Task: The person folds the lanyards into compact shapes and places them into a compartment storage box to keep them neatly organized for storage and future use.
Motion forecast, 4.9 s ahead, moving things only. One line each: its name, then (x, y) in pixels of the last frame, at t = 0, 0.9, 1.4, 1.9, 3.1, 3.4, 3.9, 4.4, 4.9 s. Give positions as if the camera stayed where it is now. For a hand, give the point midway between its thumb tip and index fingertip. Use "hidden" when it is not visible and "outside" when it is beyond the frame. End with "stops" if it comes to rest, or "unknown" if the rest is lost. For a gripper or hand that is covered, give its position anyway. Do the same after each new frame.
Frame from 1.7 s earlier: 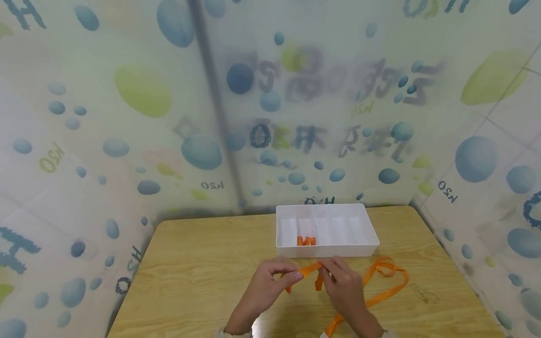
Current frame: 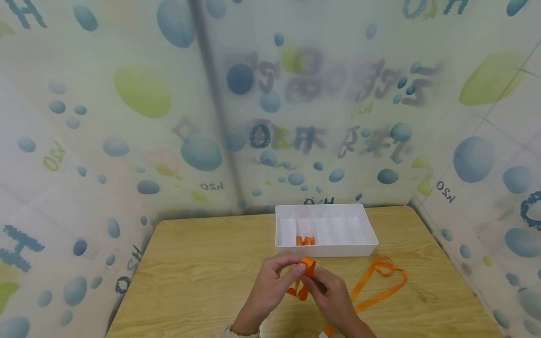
left hand: (304, 263) (301, 260) (300, 259) (290, 250) (295, 256) (297, 261) (311, 281) (310, 287) (307, 286)
right hand: (299, 281) (289, 298) (290, 296) (290, 299) (305, 289) (307, 280) (306, 275) (307, 276) (310, 268)

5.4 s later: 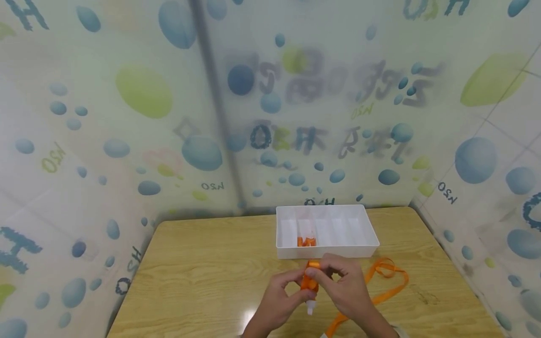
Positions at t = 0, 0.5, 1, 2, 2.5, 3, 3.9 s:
orange lanyard: (311, 278) (312, 279) (314, 276) (303, 273) (301, 269) (307, 267) (308, 265)
left hand: (312, 282) (314, 293) (312, 290) (303, 277) (301, 272) (297, 269) (300, 267)

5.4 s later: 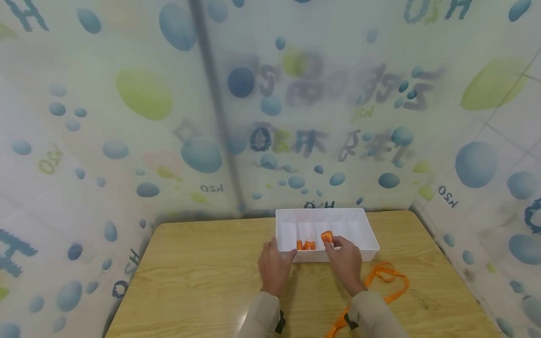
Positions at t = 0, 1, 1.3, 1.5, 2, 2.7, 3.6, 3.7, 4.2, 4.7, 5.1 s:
left hand: (281, 244) (282, 244) (282, 244) (282, 244) (282, 244) (283, 250) (330, 322) (332, 328) (330, 334) stops
right hand: (323, 241) (323, 237) (320, 239) (319, 236) (324, 238) (344, 265) (339, 305) (338, 307) (338, 311) stops

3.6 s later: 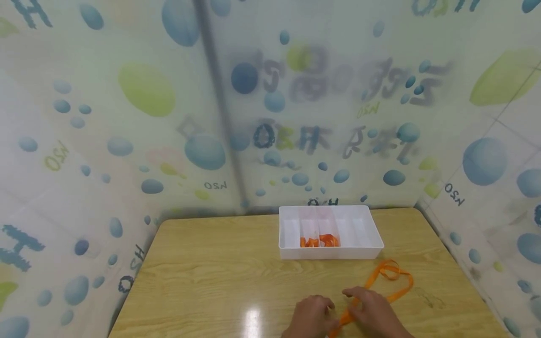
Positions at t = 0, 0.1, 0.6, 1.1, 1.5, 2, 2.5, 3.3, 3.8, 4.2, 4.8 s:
orange lanyard: (382, 287) (382, 287) (383, 288) (382, 288) (382, 288) (380, 289) (379, 291) (357, 289) (346, 282) (346, 276) (342, 273)
left hand: (334, 319) (335, 325) (334, 330) (331, 332) (331, 331) (328, 332) (326, 325) (323, 318) (323, 316) (326, 315) (326, 310)
right hand: (342, 302) (341, 305) (342, 308) (342, 306) (343, 309) (342, 312) (339, 314) (348, 288) (348, 268) (347, 258) (340, 250)

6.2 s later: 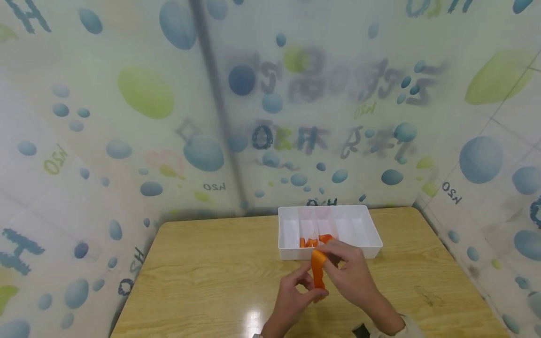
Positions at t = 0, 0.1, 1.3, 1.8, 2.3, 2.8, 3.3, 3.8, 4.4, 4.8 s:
orange lanyard: (318, 270) (318, 272) (317, 281) (309, 292) (308, 293) (308, 291) (305, 289) (307, 294) stops
left hand: (321, 277) (322, 285) (312, 279) (300, 263) (302, 263) (307, 266) (302, 264) (303, 265) (305, 268) (301, 268)
right hand: (310, 254) (310, 254) (309, 269) (308, 296) (304, 296) (301, 292) (303, 299) (301, 306) (304, 300) (302, 312)

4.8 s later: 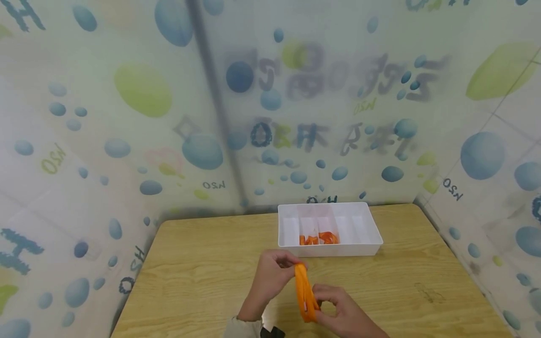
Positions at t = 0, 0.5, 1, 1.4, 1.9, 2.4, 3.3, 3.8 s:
orange lanyard: (305, 293) (305, 296) (307, 300) (312, 301) (316, 293) (317, 297) (320, 286) (320, 287)
left hand: (300, 266) (300, 268) (300, 272) (304, 277) (308, 279) (310, 285) stops
right hand: (301, 309) (299, 312) (297, 304) (305, 306) (307, 293) (308, 295) (311, 284) (310, 286)

